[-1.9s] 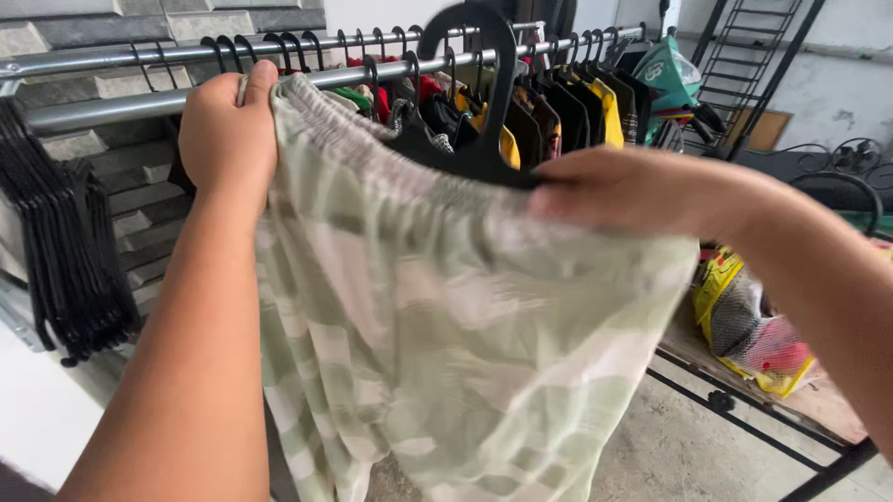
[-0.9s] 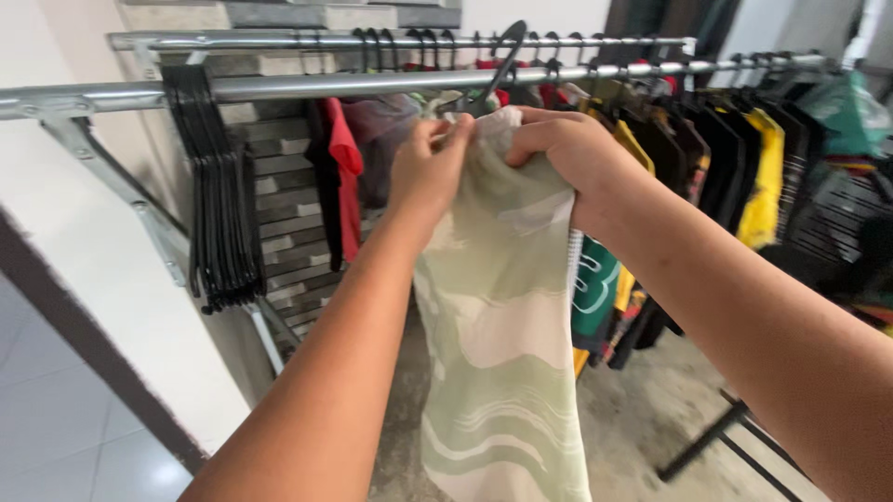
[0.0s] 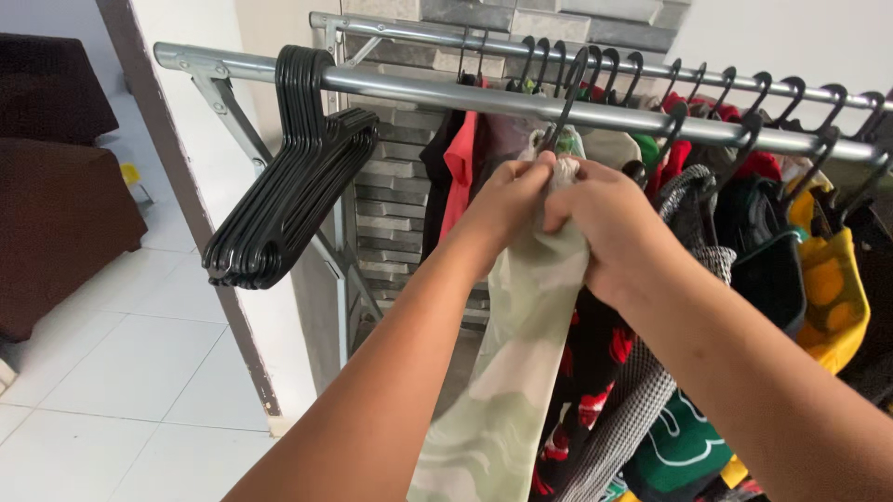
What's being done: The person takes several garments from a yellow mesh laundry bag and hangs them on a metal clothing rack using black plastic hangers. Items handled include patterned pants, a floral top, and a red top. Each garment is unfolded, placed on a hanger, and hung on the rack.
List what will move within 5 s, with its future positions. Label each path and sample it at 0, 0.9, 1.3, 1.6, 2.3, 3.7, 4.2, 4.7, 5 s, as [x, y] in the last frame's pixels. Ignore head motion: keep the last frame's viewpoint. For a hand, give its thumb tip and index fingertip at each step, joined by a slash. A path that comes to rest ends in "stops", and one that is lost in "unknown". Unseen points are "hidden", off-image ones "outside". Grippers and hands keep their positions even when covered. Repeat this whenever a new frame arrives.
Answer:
green camouflage pants: [513, 342] [478, 324] [486, 343] [485, 353] [507, 324] hidden hidden hidden hidden
black plastic hanger: [558, 128] [532, 150] [542, 177] [553, 187] hidden hidden hidden hidden hidden
left hand: [545, 155]/[542, 171] [527, 186]/[527, 202] [521, 197]/[530, 207] [542, 197]/[552, 206] outside outside outside outside outside
right hand: [548, 215]/[536, 168] [513, 229]/[526, 173] [551, 256]/[543, 246] [545, 265]/[539, 255] outside unknown

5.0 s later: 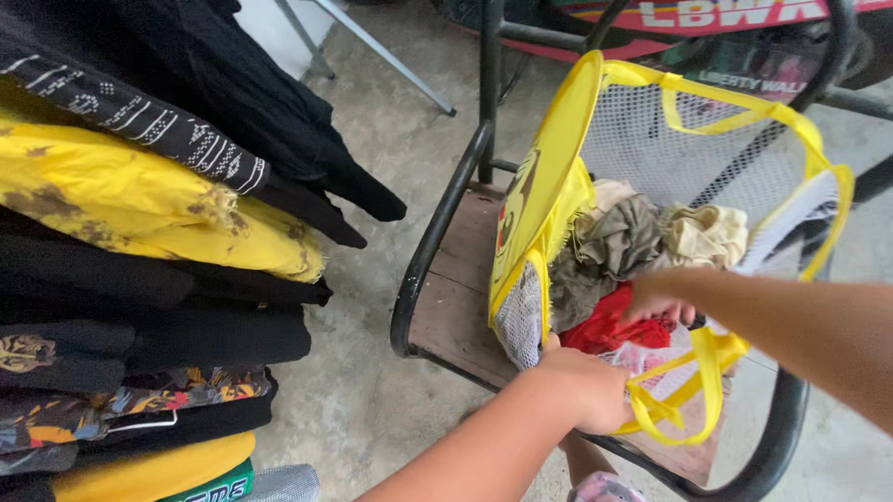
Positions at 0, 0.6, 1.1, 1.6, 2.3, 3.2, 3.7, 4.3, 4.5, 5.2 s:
red patterned top: [614, 326] [616, 313] [727, 213] [679, 143] [611, 195] [564, 239] [685, 279] [627, 188] [586, 153] [570, 277]
yellow mesh laundry bag: [649, 251] [632, 263] [548, 341] outside stops
left hand: [631, 416]/[613, 390] [621, 385]/[611, 366] [578, 461]/[558, 453] [643, 187]/[617, 216] outside outside [621, 127]/[666, 132] [520, 184]/[587, 139] outside [579, 142]/[625, 111]
right hand: [620, 329]/[646, 317] [646, 261]/[645, 274] outside outside outside [663, 282]/[701, 228] outside/[791, 123] outside [808, 22]/[780, 10] [833, 110]/[765, 92]

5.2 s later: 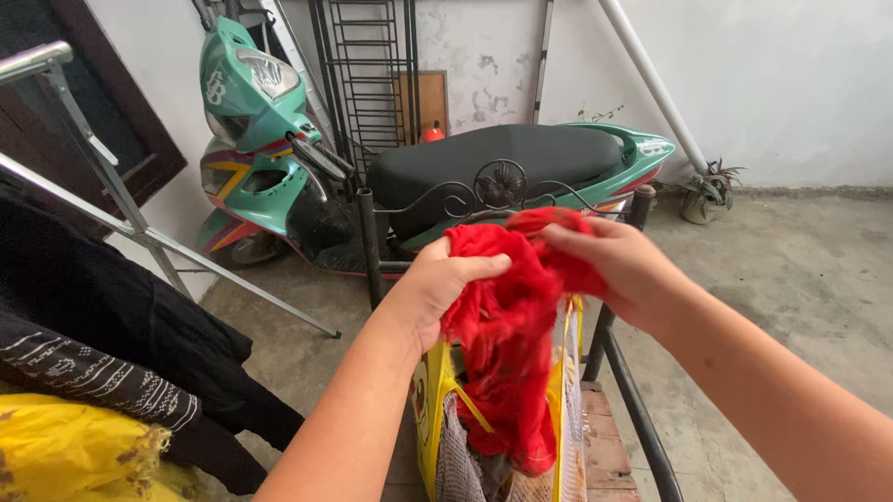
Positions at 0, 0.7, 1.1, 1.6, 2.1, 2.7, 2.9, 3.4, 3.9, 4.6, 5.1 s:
red patterned top: [512, 321] [514, 310] [503, 309] [484, 323] [527, 293] [516, 316] [527, 308] [567, 283] [572, 293] [516, 275] [513, 270]
left hand: [497, 253]/[504, 242] [444, 222]/[426, 216] [383, 239]/[408, 234] [480, 251]/[449, 225] [449, 248]/[475, 244] [517, 254]/[512, 223] [495, 271]/[475, 245] [456, 324]/[434, 291] [540, 246]/[541, 241] [455, 125]/[500, 128] [411, 144]/[467, 155]
right hand: [556, 226]/[540, 226] [633, 161]/[613, 181] [586, 199]/[587, 204] [517, 209]/[497, 204] [574, 142]/[555, 139] [521, 249]/[523, 229] [538, 214]/[527, 211] [606, 119]/[588, 126] [565, 186]/[560, 166] [576, 198]/[580, 184] [534, 272]/[576, 240]

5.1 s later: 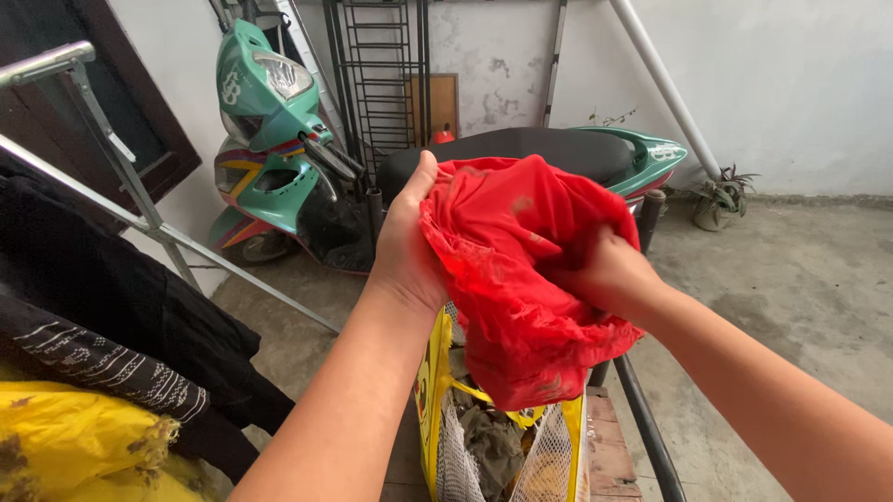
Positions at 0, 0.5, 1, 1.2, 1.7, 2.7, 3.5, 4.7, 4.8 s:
red patterned top: [523, 276] [502, 275] [507, 294] [517, 273] [579, 283] [535, 237] [534, 346] [516, 339] [515, 343]
left hand: [424, 150]/[480, 162] [399, 140]/[470, 166] [414, 121]/[466, 148] [441, 174]/[454, 173] [523, 191]/[499, 208] [483, 20]/[509, 1] [457, 215]/[502, 217] [509, 249]/[512, 248] [491, 255]/[503, 246]
right hand: [544, 278]/[586, 246] [563, 236]/[558, 238] [550, 231]/[534, 231] [604, 174]/[578, 182] [631, 131]/[594, 133] [556, 201]/[529, 199] [582, 259]/[574, 273] [562, 229]/[553, 237] [593, 224]/[584, 229]

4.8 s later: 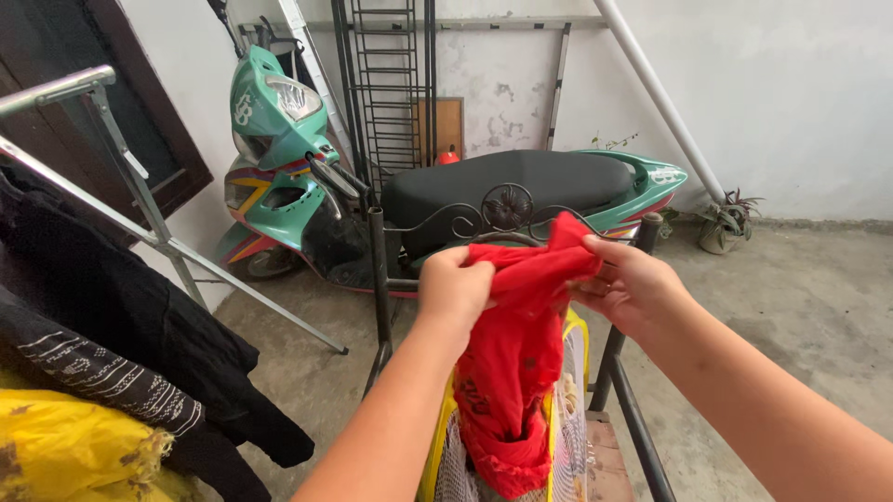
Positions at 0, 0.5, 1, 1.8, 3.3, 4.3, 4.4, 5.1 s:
red patterned top: [512, 356] [511, 352] [515, 364] [502, 321] [519, 287] hidden hidden hidden
left hand: [489, 268]/[501, 260] [477, 237]/[491, 241] [507, 230]/[519, 250] [488, 176]/[487, 185] [419, 137]/[469, 124] unknown
right hand: [589, 240]/[581, 245] [572, 230]/[554, 235] [543, 290]/[537, 272] [599, 206]/[588, 189] [567, 224]/[559, 197] unknown

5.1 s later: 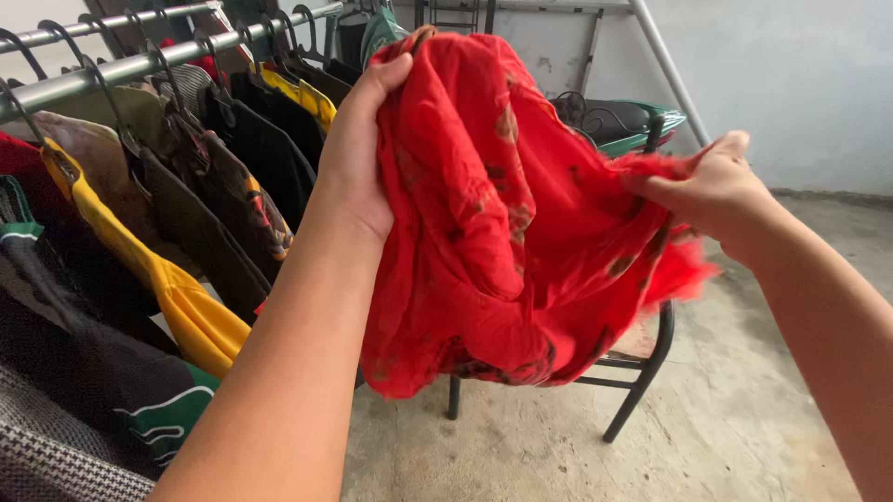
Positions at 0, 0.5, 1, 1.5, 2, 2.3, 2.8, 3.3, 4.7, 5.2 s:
red patterned top: [509, 230] [470, 222] [538, 245] [600, 230] [617, 202] [581, 203] [578, 243] [548, 276] [546, 400] outside
left hand: [399, 61]/[418, 62] [463, 23]/[486, 22] [423, 145]/[424, 154] outside/[510, 2] [570, 71]/[588, 85] [397, 6]/[432, 22] [393, 79]/[367, 70] [510, 31]/[496, 52] [491, 250]/[468, 241] [262, 318]/[290, 308]
right hand: [632, 177]/[677, 170] [557, 169]/[507, 195] [718, 5]/[674, 3] outside outside outside [653, 112]/[660, 89] [565, 213]/[525, 189] [463, 229]/[448, 213] unknown

